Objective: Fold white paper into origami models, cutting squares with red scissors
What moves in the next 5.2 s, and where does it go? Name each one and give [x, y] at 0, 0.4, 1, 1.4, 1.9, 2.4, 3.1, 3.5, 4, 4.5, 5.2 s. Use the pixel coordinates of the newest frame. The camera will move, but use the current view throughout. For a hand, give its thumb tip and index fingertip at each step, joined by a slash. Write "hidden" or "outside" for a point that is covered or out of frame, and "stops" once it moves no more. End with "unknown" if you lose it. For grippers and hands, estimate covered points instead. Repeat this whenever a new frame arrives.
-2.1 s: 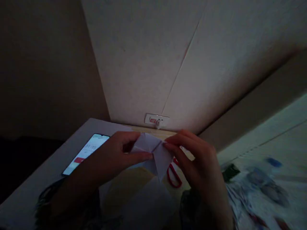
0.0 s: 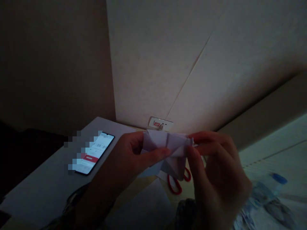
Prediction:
folded white origami paper: [168, 151] [163, 148] [162, 153] [164, 150] [164, 154] [167, 155] [163, 160] [160, 165] [160, 165] [162, 165] [163, 167]
left hand: [175, 151]/[171, 147] [173, 153]/[167, 143] [168, 147]/[167, 148] [168, 148]/[169, 138] [166, 147]/[164, 147] [162, 142]/[167, 139] [166, 145]/[166, 151] [167, 146]/[164, 152] [165, 147]/[160, 148] [164, 144]/[162, 151] [168, 151]/[167, 156]
right hand: [189, 147]/[190, 159] [180, 147]/[179, 154] [176, 148]/[174, 153] [175, 147]/[174, 150] [173, 150]/[174, 152] [177, 150]/[178, 151] [173, 149]/[177, 151] [170, 154]/[175, 156] [168, 149]/[174, 166] [169, 150]/[171, 161] [171, 153]/[177, 169]

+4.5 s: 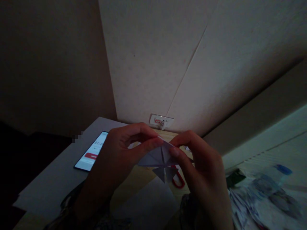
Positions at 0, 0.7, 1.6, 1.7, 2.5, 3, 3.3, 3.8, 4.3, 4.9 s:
folded white origami paper: [161, 158] [163, 160] [166, 162] [165, 161] [166, 160] [164, 164] [167, 152] [163, 157] [167, 154] [167, 154]
left hand: [163, 139]/[161, 145] [167, 145]/[165, 150] [162, 137]/[159, 147] [162, 138]/[160, 147] [163, 138]/[160, 144] [164, 148]/[162, 149] [168, 154]/[172, 140] [166, 151]/[171, 144] [172, 151]/[174, 143] [174, 148]/[172, 146]
right hand: [168, 144]/[170, 154] [170, 146]/[176, 162] [165, 151]/[172, 162] [163, 154]/[172, 165] [166, 150]/[173, 158] [165, 157]/[169, 164] [172, 145]/[179, 159] [166, 155]/[169, 159] [168, 151]/[173, 157] [170, 151]/[173, 158]

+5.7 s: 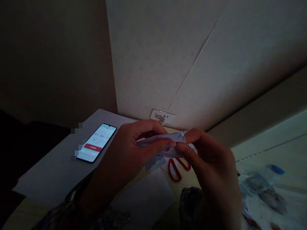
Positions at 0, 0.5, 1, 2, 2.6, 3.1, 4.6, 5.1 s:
folded white origami paper: [166, 146] [167, 148] [166, 149] [163, 161] [167, 155] [163, 142] stops
left hand: [173, 140]/[171, 145] [174, 139]/[174, 142] [174, 139]/[172, 146] [171, 143]/[170, 150] [170, 135]/[169, 143] [159, 118]/[159, 125] [165, 145]/[164, 132] [167, 144]/[166, 127]
right hand: [174, 143]/[179, 149] [171, 143]/[178, 153] [170, 143]/[178, 155] [169, 146]/[176, 160] [163, 153]/[169, 161] [160, 156]/[165, 146] [169, 145]/[175, 150] [172, 144]/[175, 148]

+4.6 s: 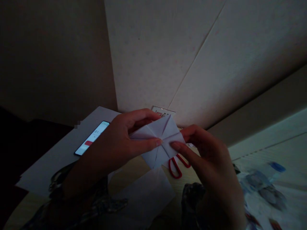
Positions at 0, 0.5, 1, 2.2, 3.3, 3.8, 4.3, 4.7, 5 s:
folded white origami paper: [161, 139] [162, 138] [168, 132] [163, 119] [165, 134] [164, 142] [162, 143] [162, 147] [161, 147]
left hand: [165, 142]/[164, 128] [167, 140]/[166, 123] [168, 132]/[169, 97] [165, 122]/[162, 123] [163, 123]/[164, 119] [161, 121]/[163, 140] [153, 116]/[160, 124] [153, 118]/[158, 122] unknown
right hand: [169, 142]/[175, 147] [172, 141]/[175, 144] [179, 135]/[182, 127] [176, 132]/[179, 128] [181, 133]/[177, 130] [178, 133]/[170, 124] [175, 138]/[165, 125] [173, 136]/[161, 124] [175, 140]/[163, 123]

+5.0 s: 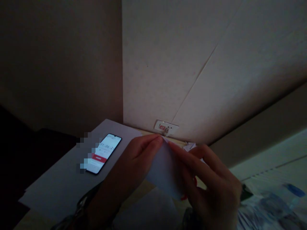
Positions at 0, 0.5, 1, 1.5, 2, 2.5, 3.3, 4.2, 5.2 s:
folded white origami paper: [168, 167] [167, 168] [165, 166] [164, 168] [162, 168] [168, 169] [170, 180] [168, 178] [169, 163]
right hand: [181, 160]/[170, 144] [179, 164]/[169, 148] [185, 170]/[167, 151] [183, 171]/[166, 154] [181, 170]/[165, 152] [185, 166]/[173, 156] [179, 157]/[181, 164] [179, 157]/[181, 165] [175, 157]/[178, 163]

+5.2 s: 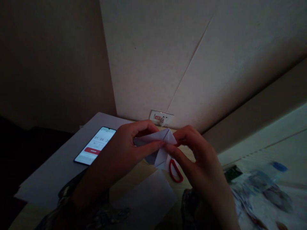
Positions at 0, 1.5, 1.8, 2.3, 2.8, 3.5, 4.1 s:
folded white origami paper: [161, 148] [160, 143] [159, 143] [155, 142] [154, 139] [159, 146] [159, 161]
left hand: [165, 141]/[162, 144] [166, 134]/[164, 136] [166, 134]/[163, 134] [162, 130]/[160, 132] [161, 128]/[158, 130] [167, 137]/[165, 140] [173, 150]/[166, 158]
right hand: [167, 142]/[170, 147] [164, 145]/[168, 155] [164, 143]/[171, 155] [165, 143]/[170, 153] [164, 143]/[169, 154] [170, 139]/[173, 157] [169, 142]/[176, 162]

